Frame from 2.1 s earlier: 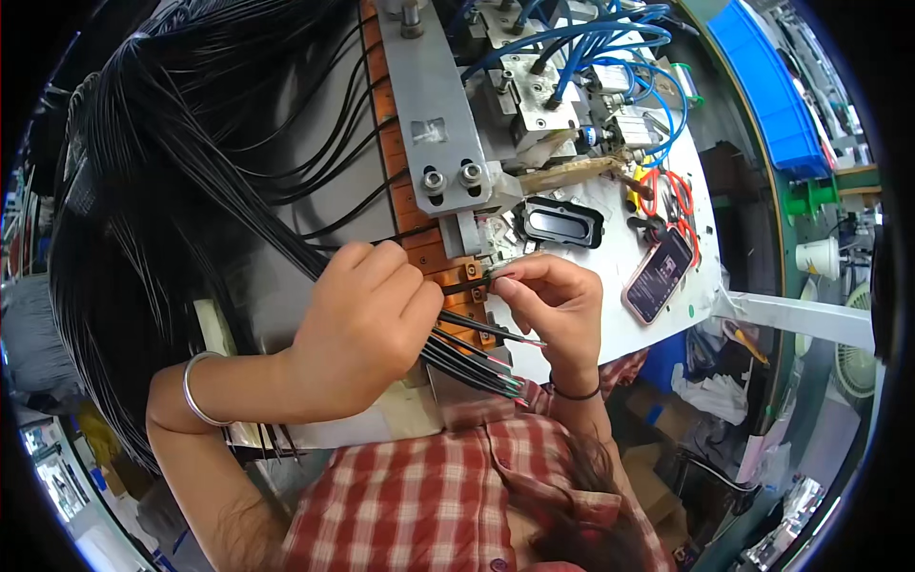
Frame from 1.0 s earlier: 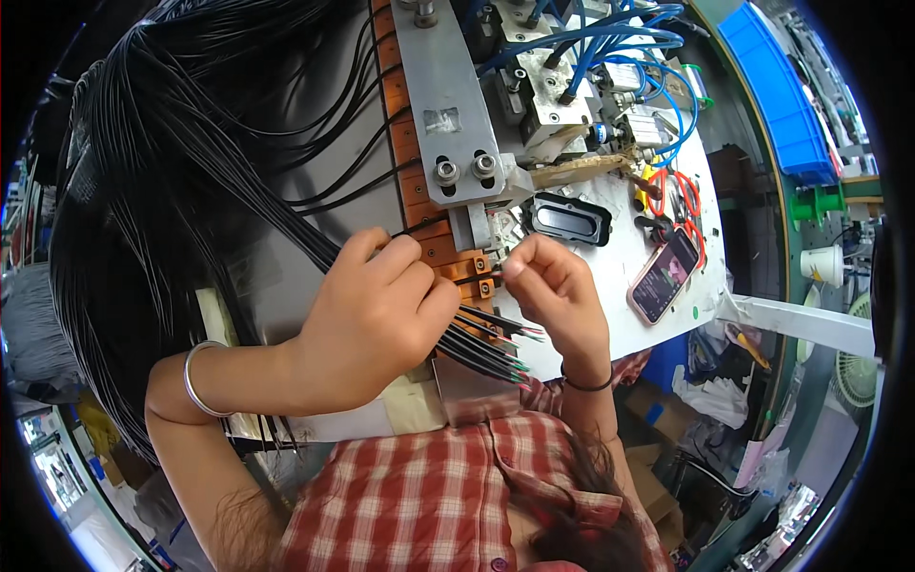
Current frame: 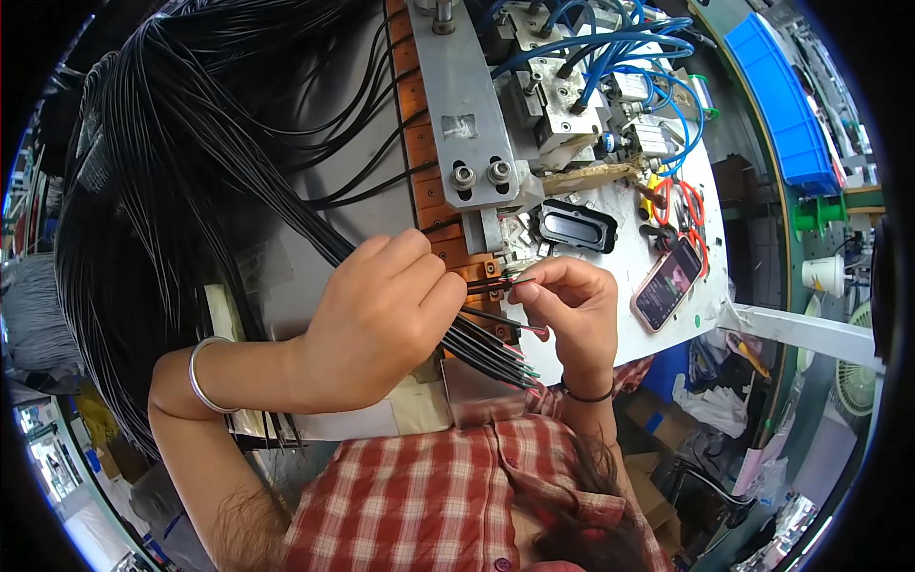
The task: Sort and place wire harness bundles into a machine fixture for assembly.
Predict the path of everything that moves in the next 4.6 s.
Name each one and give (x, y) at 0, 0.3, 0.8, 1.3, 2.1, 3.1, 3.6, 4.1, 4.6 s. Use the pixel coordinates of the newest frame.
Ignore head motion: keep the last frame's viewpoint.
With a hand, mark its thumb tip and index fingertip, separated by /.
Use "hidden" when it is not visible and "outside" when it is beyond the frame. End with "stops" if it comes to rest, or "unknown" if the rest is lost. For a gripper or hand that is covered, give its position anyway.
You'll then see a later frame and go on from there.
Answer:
left hand: (412, 321)/(435, 297) (408, 322)/(429, 302) (416, 321)/(438, 299) (421, 323)/(442, 296) (411, 319)/(443, 289) (427, 310)/(444, 278) (420, 318)/(442, 293) (437, 333)/(458, 306) (435, 328)/(455, 294)
right hand: (519, 289)/(518, 280) (517, 281)/(515, 276) (520, 283)/(522, 281) (516, 268)/(520, 282) (519, 303)/(517, 299) (518, 272)/(523, 268) (510, 286)/(514, 284) (517, 296)/(526, 290) (528, 268)/(525, 278)

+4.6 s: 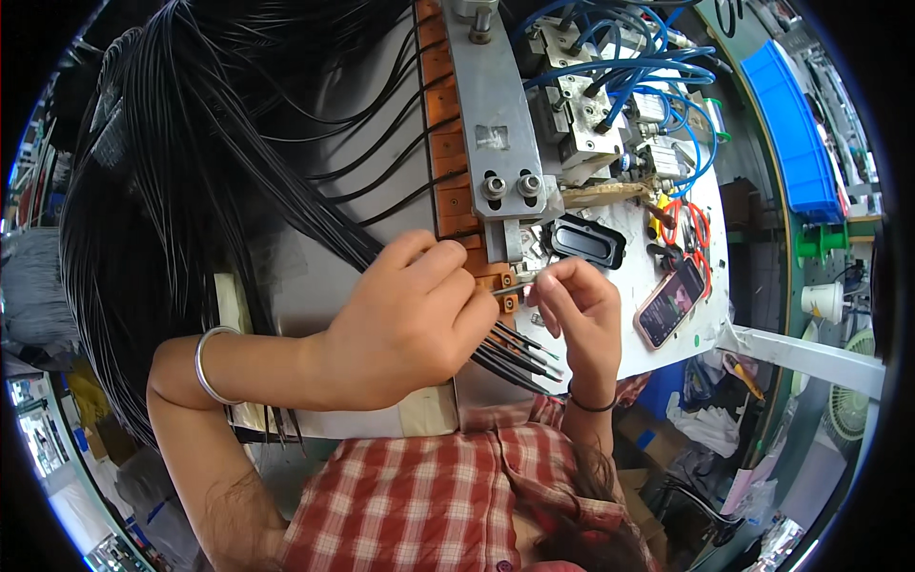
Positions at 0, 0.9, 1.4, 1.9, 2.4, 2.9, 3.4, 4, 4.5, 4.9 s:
left hand: (449, 331)/(472, 299) (440, 320)/(462, 285) (437, 322)/(456, 302) (455, 330)/(465, 313) (449, 327)/(462, 304) (448, 322)/(474, 298) (443, 318)/(444, 311) (449, 331)/(461, 310) (446, 317)/(463, 295) (437, 325)/(462, 298)
right hand: (542, 278)/(538, 288) (532, 292)/(534, 281) (533, 323)/(529, 310) (536, 287)/(540, 291) (532, 279)/(534, 290) (544, 289)/(544, 281) (528, 321)/(532, 314) (534, 281)/(537, 289) (536, 287)/(536, 277) (537, 295)/(536, 284)

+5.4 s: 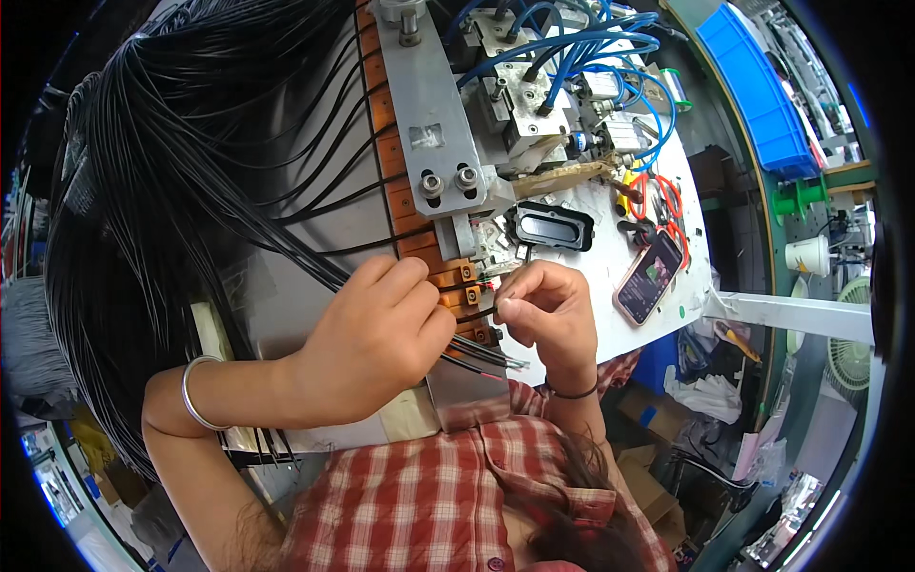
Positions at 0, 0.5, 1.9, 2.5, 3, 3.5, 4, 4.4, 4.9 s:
left hand: (413, 344)/(426, 318) (415, 334)/(430, 303) (400, 327)/(418, 309) (410, 334)/(428, 315) (414, 316)/(413, 307) (405, 321)/(423, 293) (418, 338)/(431, 315) (420, 333)/(438, 302) (410, 323)/(417, 308)
right hand: (502, 308)/(508, 305) (498, 268)/(501, 277) (499, 297)/(491, 287) (498, 294)/(501, 292) (491, 273)/(491, 270) (498, 284)/(500, 275) (502, 295)/(507, 301) (511, 271)/(512, 283) (495, 272)/(501, 286)

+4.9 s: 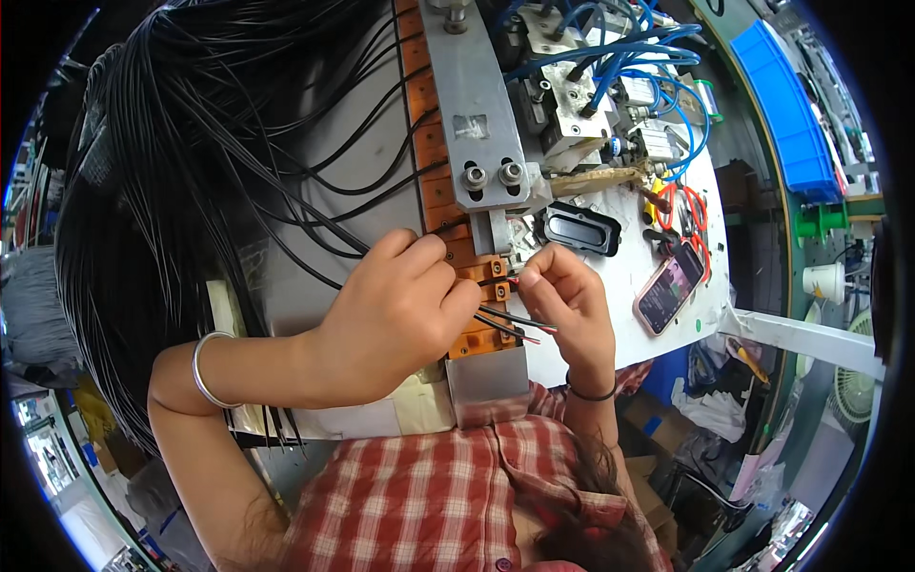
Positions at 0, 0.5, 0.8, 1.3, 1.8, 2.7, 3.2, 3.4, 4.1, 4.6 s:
bundle of black cables: (323, 230) (316, 236) (312, 234) (313, 230) (301, 229) hidden hidden hidden hidden hidden
bundle of black cables: hidden hidden hidden hidden hidden (179, 265) (234, 201) (311, 211) (299, 209) (314, 215)
left hand: (434, 315)/(443, 301) (441, 308)/(452, 289) (437, 314)/(456, 293) (442, 311)/(447, 306) (450, 307)/(452, 299) (172, 194)/(174, 180) (328, 298)/(351, 275) (443, 312)/(486, 284) (443, 300)/(435, 297) (451, 314)/(461, 289)
right hand: (524, 270)/(528, 285) (526, 279)/(526, 273) (532, 282)/(531, 274) (533, 279)/(536, 285) (526, 262)/(531, 276) (574, 280)/(570, 282) outside (637, 520)/(622, 525) (520, 267)/(521, 258) (528, 286)/(529, 285)

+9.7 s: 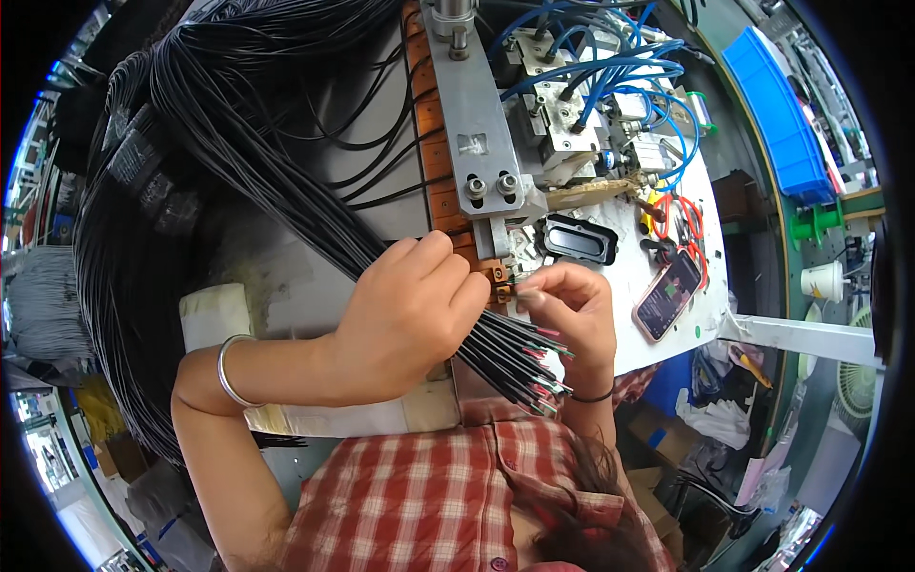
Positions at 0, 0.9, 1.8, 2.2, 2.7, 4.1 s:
right hand: (526, 289)/(524, 282) (520, 302)/(523, 301) (523, 288)/(527, 280) (539, 289)/(539, 281) (527, 314)/(526, 311) (518, 290)/(521, 287)

